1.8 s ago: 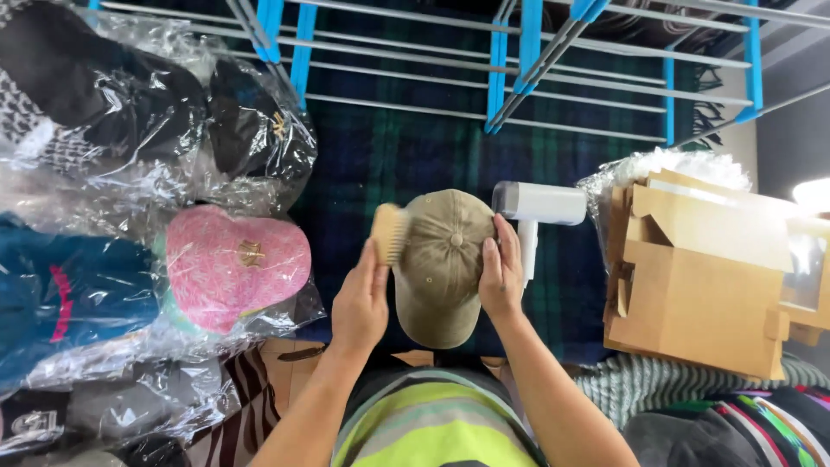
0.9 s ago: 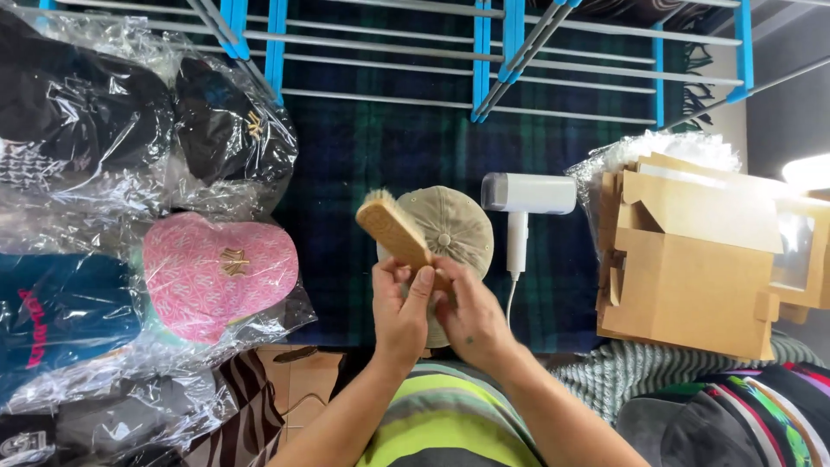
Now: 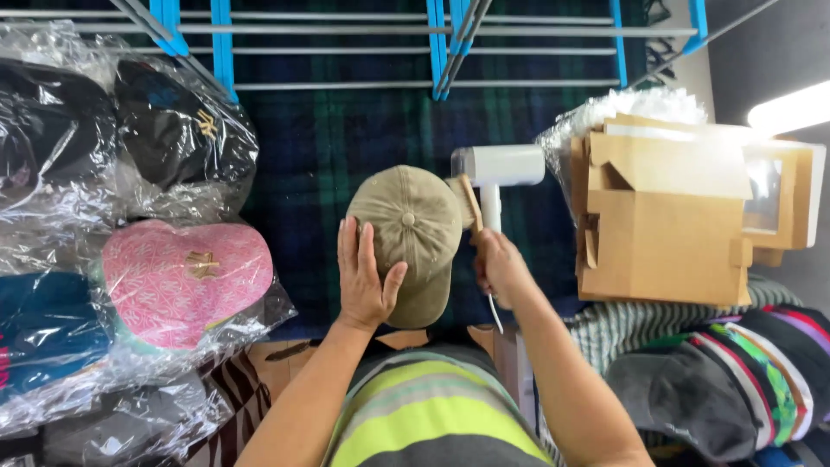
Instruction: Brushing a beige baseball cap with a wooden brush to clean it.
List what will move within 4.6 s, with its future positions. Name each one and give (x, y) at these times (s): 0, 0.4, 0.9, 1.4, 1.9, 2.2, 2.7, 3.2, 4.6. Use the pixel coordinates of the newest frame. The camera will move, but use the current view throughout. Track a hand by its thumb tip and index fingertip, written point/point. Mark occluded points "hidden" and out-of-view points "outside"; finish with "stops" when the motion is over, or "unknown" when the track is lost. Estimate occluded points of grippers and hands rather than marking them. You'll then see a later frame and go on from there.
wooden brush: (469, 211) (479, 259) (426, 319) (380, 328) (492, 280) (389, 327) (437, 308) (463, 285) (461, 189)
left hand: (405, 265)/(367, 225) (361, 266)/(329, 239) (365, 298)/(370, 296) (348, 298)/(370, 304) (366, 295)/(373, 299) (364, 296)/(367, 301) (364, 296)/(374, 300) (365, 296)/(373, 298) (385, 253)/(352, 218)
right hand: (485, 232)/(471, 242) (495, 287)/(490, 285) (443, 347)/(453, 338) (402, 347)/(429, 339) (507, 306)/(519, 298) (421, 334)/(416, 324) (454, 321)/(469, 312) (479, 297)/(492, 291) (478, 204)/(473, 224)

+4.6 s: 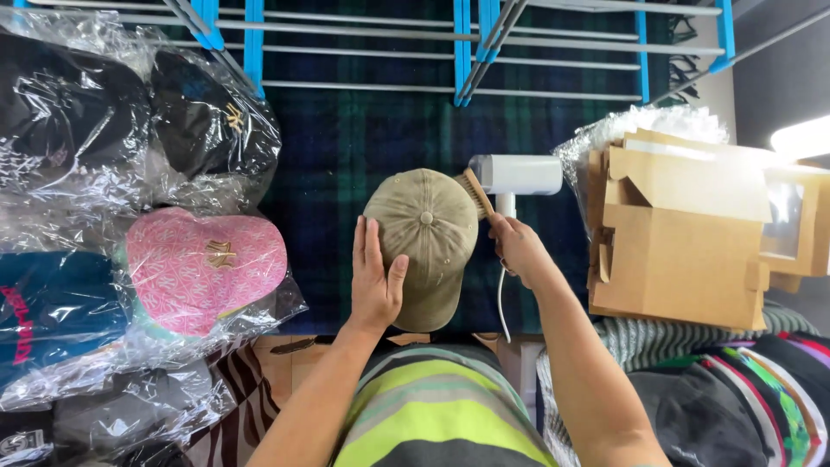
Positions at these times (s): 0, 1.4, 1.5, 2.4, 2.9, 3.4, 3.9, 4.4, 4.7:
wooden brush: (480, 198) (461, 191) (479, 199) (397, 156) (348, 242) (379, 280) (343, 250) (403, 163) (383, 131)
left hand: (402, 256)/(372, 219) (386, 297)/(386, 285) (384, 297)/(384, 286) (383, 158)/(387, 161) (337, 244)/(336, 246) (365, 303)/(367, 277) (336, 273)/(326, 255) (387, 171)/(380, 165) (376, 160)/(365, 167)
right hand: (496, 214)/(489, 234) (492, 232)/(481, 219) (498, 220)/(491, 234) (470, 216)/(472, 196) (473, 215)/(474, 195) (473, 214)/(473, 196) (474, 215)/(474, 195) (475, 215)/(475, 197) (455, 230)/(469, 206)

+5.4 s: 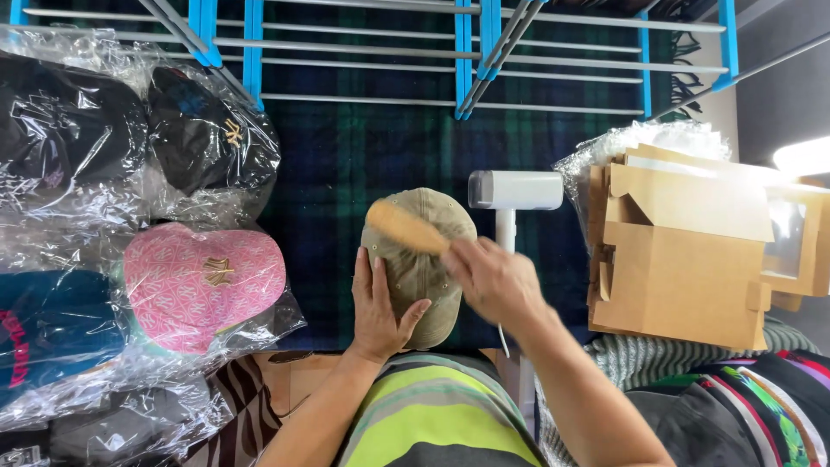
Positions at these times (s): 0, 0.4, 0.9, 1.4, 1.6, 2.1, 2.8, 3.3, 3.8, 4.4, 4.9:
wooden brush: (412, 231) (490, 247) (495, 260) (506, 259) (411, 326) (479, 318) (438, 311) (481, 221) (519, 255) (477, 209) (414, 191)
left hand: (430, 301)/(377, 255) (432, 303)/(376, 256) (433, 302)/(376, 256) (378, 309)/(383, 307) (377, 307)/(382, 308) (373, 305)/(377, 309) (372, 305)/(378, 310) (372, 306)/(378, 310) (356, 310)/(358, 311) (460, 212)/(460, 202) (400, 212)/(390, 185)
right hand: (446, 262)/(450, 251) (506, 258)/(503, 282) (502, 300)/(481, 307) (517, 301)/(513, 300) (441, 348)/(449, 346) (501, 340)/(510, 337) (463, 323)/(475, 316) (497, 261)/(483, 275) (520, 300)/(511, 306) (488, 241)/(485, 234) (465, 235)/(467, 212)

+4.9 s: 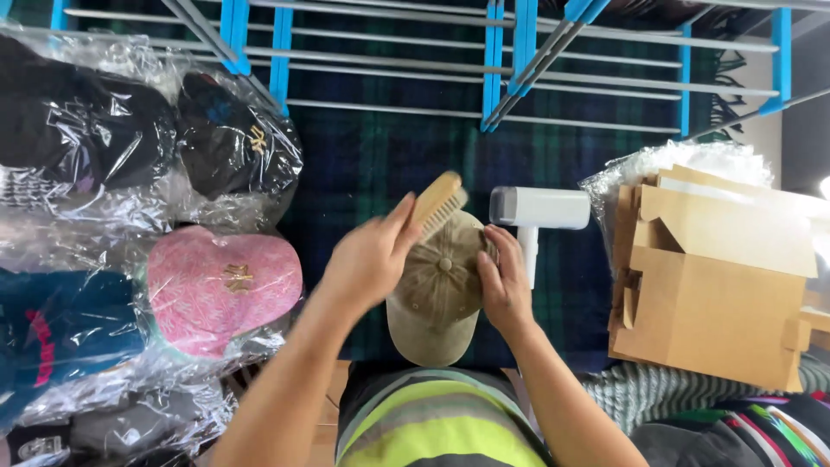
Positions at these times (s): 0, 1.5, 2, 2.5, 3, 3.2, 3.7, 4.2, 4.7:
beige baseball cap: (437, 284) (440, 266) (441, 268) (441, 262) (435, 163) (429, 161) (440, 300) (404, 285) (440, 280)
wooden brush: (434, 205) (311, 207) (312, 223) (312, 223) (312, 223) (312, 223) (312, 223) (312, 223) (301, 203)
left hand: (420, 228)/(410, 198) (326, 232)/(317, 222) (392, 297)/(388, 289) (396, 269)/(383, 240) (394, 136)/(379, 124) (387, 136)/(376, 125) (385, 278)/(390, 259) (370, 316)/(365, 300) (392, 341)/(379, 304)
right hand: (484, 253)/(488, 229) (491, 294)/(492, 275) (493, 293)/(498, 275) (486, 257)/(495, 233) (481, 144)/(489, 132) (473, 145)/(485, 131) (472, 279)/(467, 272) (386, 272)/(401, 276) (307, 245)/(324, 223)

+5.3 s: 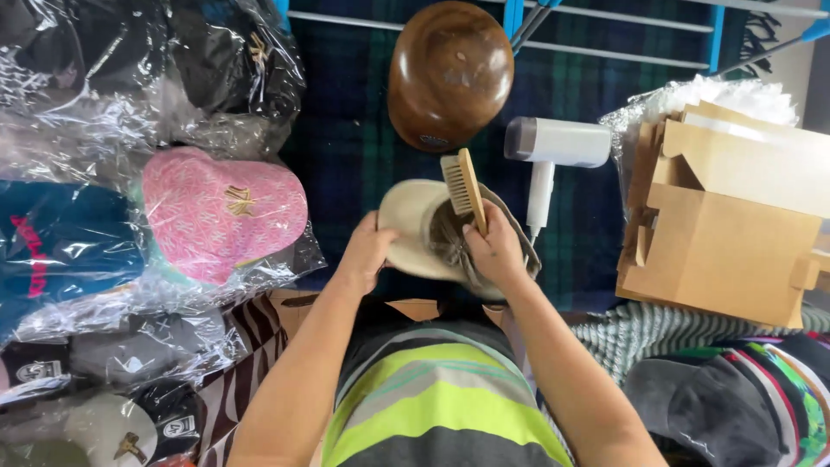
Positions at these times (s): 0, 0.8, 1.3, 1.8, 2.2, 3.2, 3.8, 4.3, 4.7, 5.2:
beige baseball cap: (444, 237) (445, 268) (456, 248) (442, 248) (461, 233) (455, 252) (453, 238) (465, 245) (442, 254) (411, 229)
wooden brush: (467, 192) (467, 200) (410, 257) (481, 188) (419, 255) (529, 166) (460, 225) (434, 286) (456, 239) (482, 247)
left hand: (400, 231)/(394, 213) (397, 284)/(368, 245) (403, 285)/(381, 238) (406, 281)/(373, 236) (416, 281)/(390, 240) (411, 288)/(386, 246) (395, 231)/(405, 222) (394, 239)/(408, 228) (381, 244)/(392, 234) (378, 270)/(363, 245)
right hand: (464, 226)/(475, 205) (479, 233)/(485, 229) (431, 275)/(442, 264) (482, 223)/(498, 225) (452, 255)/(465, 247) (529, 204)/(538, 213) (475, 254)/(487, 242) (460, 303)/(471, 285) (475, 271)/(485, 262) (502, 286)/(494, 259)

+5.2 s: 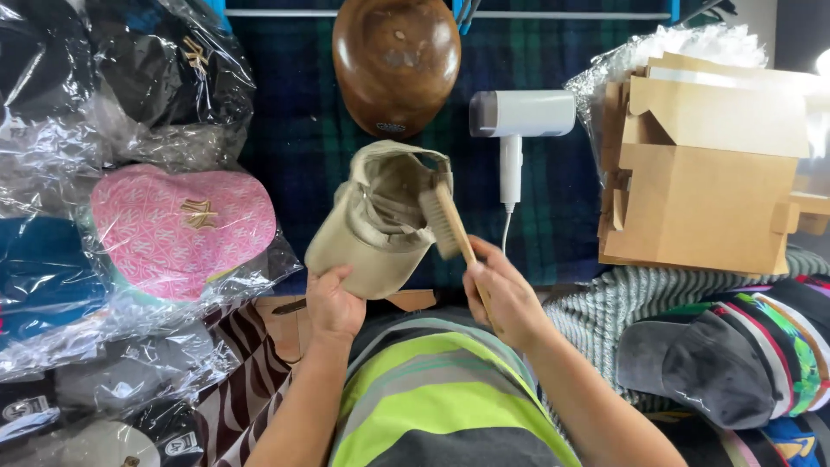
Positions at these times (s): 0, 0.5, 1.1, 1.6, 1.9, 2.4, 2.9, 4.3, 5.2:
beige baseball cap: (380, 218) (392, 223) (391, 243) (392, 232) (395, 236) (384, 223) (388, 221) (400, 185) (394, 175)
wooden brush: (451, 228) (424, 242) (424, 237) (449, 215) (415, 244) (446, 212) (395, 233) (402, 214) (430, 234)
left hand: (351, 264)/(333, 241) (338, 265)/(334, 251) (349, 265)/(344, 249) (340, 261)/(339, 245) (344, 260)/(337, 244) (329, 247)/(322, 233) (337, 242)/(333, 227) (386, 217)/(369, 194) (359, 173)/(344, 156)
right hand: (475, 265)/(466, 239) (444, 279)/(447, 260) (431, 255)/(432, 247) (459, 241)/(464, 227) (433, 263)/(431, 249) (455, 239)/(463, 230) (414, 267)/(415, 252) (429, 261)/(421, 241) (455, 269)/(449, 246)

